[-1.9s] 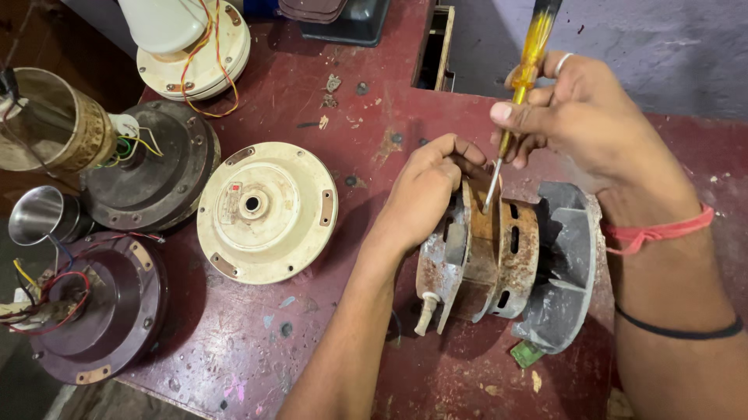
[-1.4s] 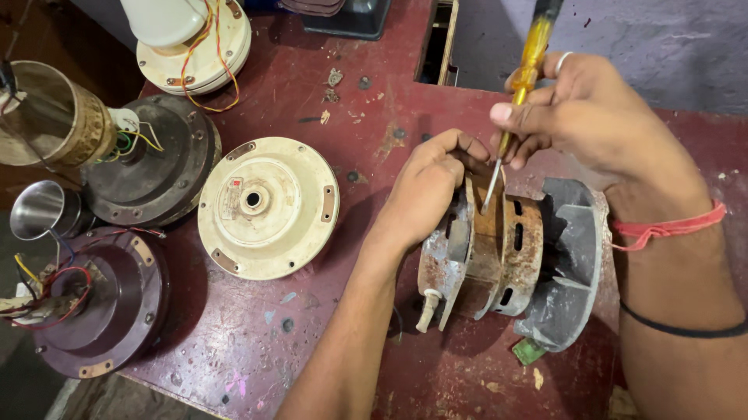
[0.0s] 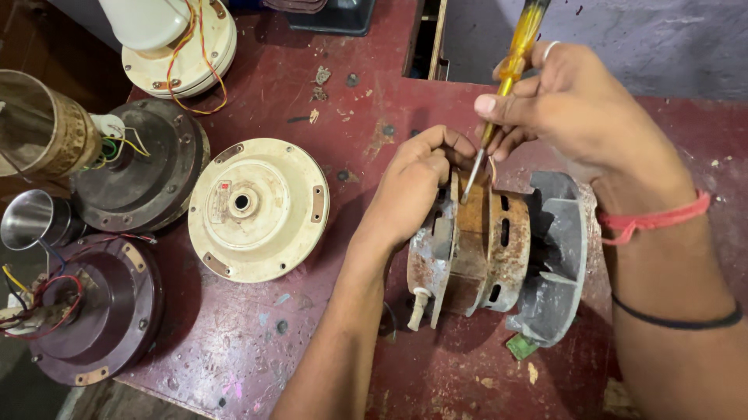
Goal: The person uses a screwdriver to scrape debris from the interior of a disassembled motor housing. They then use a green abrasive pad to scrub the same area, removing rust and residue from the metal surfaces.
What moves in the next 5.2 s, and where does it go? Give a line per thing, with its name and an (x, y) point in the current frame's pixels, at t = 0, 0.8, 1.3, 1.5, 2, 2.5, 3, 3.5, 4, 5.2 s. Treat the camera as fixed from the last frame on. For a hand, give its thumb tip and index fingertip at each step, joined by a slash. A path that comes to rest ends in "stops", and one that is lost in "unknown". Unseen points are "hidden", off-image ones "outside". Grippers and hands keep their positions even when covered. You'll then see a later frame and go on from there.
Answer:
yellow-handled screwdriver: (505, 86) (502, 88) (495, 96) (493, 101) (536, 69) (497, 85) (497, 81) (514, 77) (506, 75) (525, 69)
left hand: (443, 166)/(471, 156) (445, 165)/(471, 157) (442, 167)/(468, 156) (444, 166)/(470, 155) (443, 172)/(472, 157) (442, 175)/(473, 156) (442, 170)/(471, 134) (448, 170)/(473, 136) (444, 173)/(470, 138) (442, 170)/(466, 143)
right hand: (479, 101)/(500, 77) (478, 102)/(487, 79) (474, 112)/(480, 90) (477, 119)/(478, 81) (550, 34)/(537, 30) (484, 112)/(484, 80) (488, 112)/(523, 121) (492, 114)/(510, 144) (485, 109)/(505, 130) (506, 98)/(500, 84)

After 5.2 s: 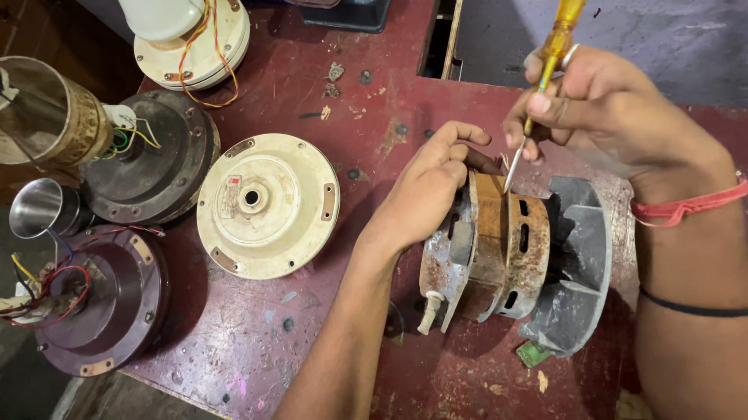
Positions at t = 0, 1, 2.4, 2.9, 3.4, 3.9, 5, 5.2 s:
yellow-handled screwdriver: (547, 72) (550, 72) (525, 64) (538, 65) (522, 67) (518, 71) (494, 94) (499, 89)
left hand: (457, 172)/(481, 146) (456, 176)/(481, 150) (458, 170)/(478, 145) (459, 175)/(488, 147) (456, 173)/(481, 148) (456, 179)/(485, 150) (453, 177)/(458, 127) (457, 177)/(463, 124)
right hand: (526, 101)/(520, 87) (526, 108)/(523, 98) (518, 104)/(508, 99) (511, 100)/(507, 108) (509, 105)/(499, 99) (509, 106)/(502, 106) (497, 124)/(487, 120) (495, 123)/(491, 112)

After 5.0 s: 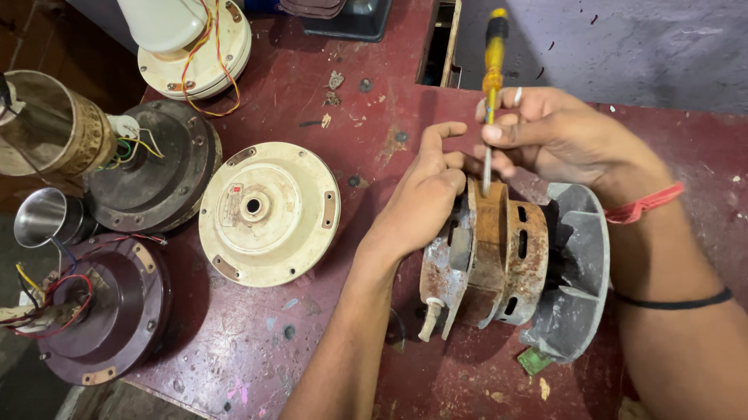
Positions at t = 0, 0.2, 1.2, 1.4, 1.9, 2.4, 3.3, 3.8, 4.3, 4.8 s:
yellow-handled screwdriver: (492, 99) (497, 94) (508, 81) (502, 81) (501, 80) (490, 80) (662, 62) (634, 64) (633, 76) (660, 67)
left hand: (452, 180)/(457, 131) (456, 180)/(462, 128) (453, 179)/(461, 131) (456, 176)/(468, 128) (457, 176)/(469, 128) (456, 179)/(464, 131) (454, 184)/(481, 140) (455, 182)/(496, 163) (443, 181)/(480, 179) (459, 187)/(500, 180)
right hand: (495, 129)/(485, 124) (493, 127)/(489, 116) (501, 122)/(491, 109) (498, 123)/(487, 115) (496, 120)/(489, 103) (494, 122)/(484, 105) (662, 57)/(641, 70) (602, 77)/(620, 71) (596, 94)/(610, 94) (615, 86)/(627, 81)

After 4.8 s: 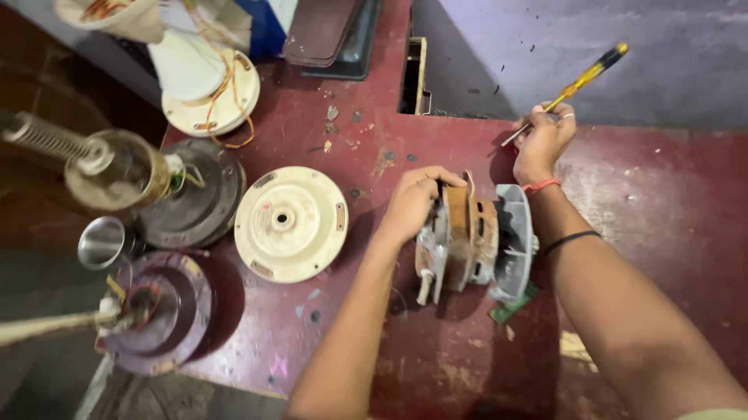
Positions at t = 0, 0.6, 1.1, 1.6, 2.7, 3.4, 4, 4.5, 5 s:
yellow-handled screwdriver: (563, 94) (704, 235) (564, 322) (489, 302) (488, 309) (484, 281) (488, 291) (489, 297) (488, 313)
right hand: (537, 108)/(544, 104) (659, 209)/(662, 207) (508, 271)/(515, 262) (461, 267)/(472, 261) (454, 266)/(460, 260) (453, 268)/(460, 262) (457, 274)/(465, 269) (456, 264)/(465, 259) (461, 266)/(469, 262)

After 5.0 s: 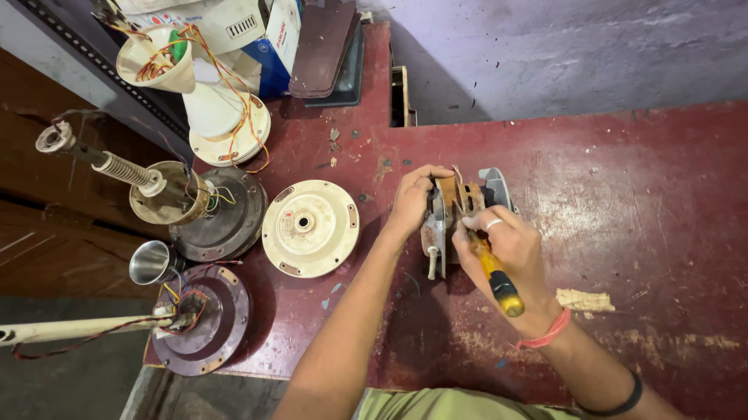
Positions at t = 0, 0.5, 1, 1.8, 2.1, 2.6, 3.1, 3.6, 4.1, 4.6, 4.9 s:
yellow-handled screwdriver: (484, 255) (481, 250) (479, 242) (481, 254) (473, 252) (470, 246) (471, 226) (469, 231) (469, 221) (491, 260) (491, 256)
right hand: (458, 222)/(464, 218) (456, 220)/(465, 217) (458, 225)/(468, 223) (456, 225)/(463, 224) (448, 224)/(457, 220) (449, 217)/(457, 214) (453, 209)/(462, 209) (451, 209)/(459, 207) (453, 201)/(459, 204) (468, 217)/(470, 221) (463, 217)/(468, 217)

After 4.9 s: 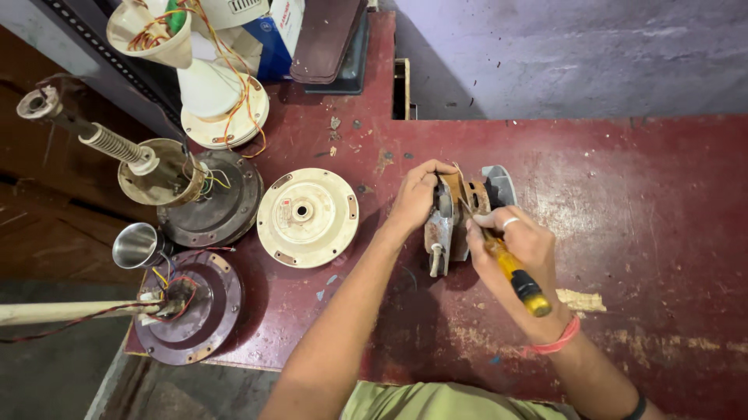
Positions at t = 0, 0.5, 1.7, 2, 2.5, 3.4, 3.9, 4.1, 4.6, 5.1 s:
yellow-handled screwdriver: (499, 253) (493, 239) (487, 241) (492, 230) (498, 250) (642, 227) (578, 235) (577, 241) (574, 237) (618, 243)
rusty motor with gray impeller: (470, 218) (469, 215) (468, 215) (468, 215) (470, 217) (470, 214) (469, 209) (465, 203) (467, 206) (473, 216)
right hand: (472, 212)/(477, 212) (468, 213)/(474, 213) (464, 215)/(472, 211) (468, 213)/(474, 212) (467, 216)/(473, 214) (595, 188)/(597, 192) (568, 213)/(576, 214) (569, 221)/(574, 218) (564, 212)/(566, 218) (592, 218)/(602, 206)

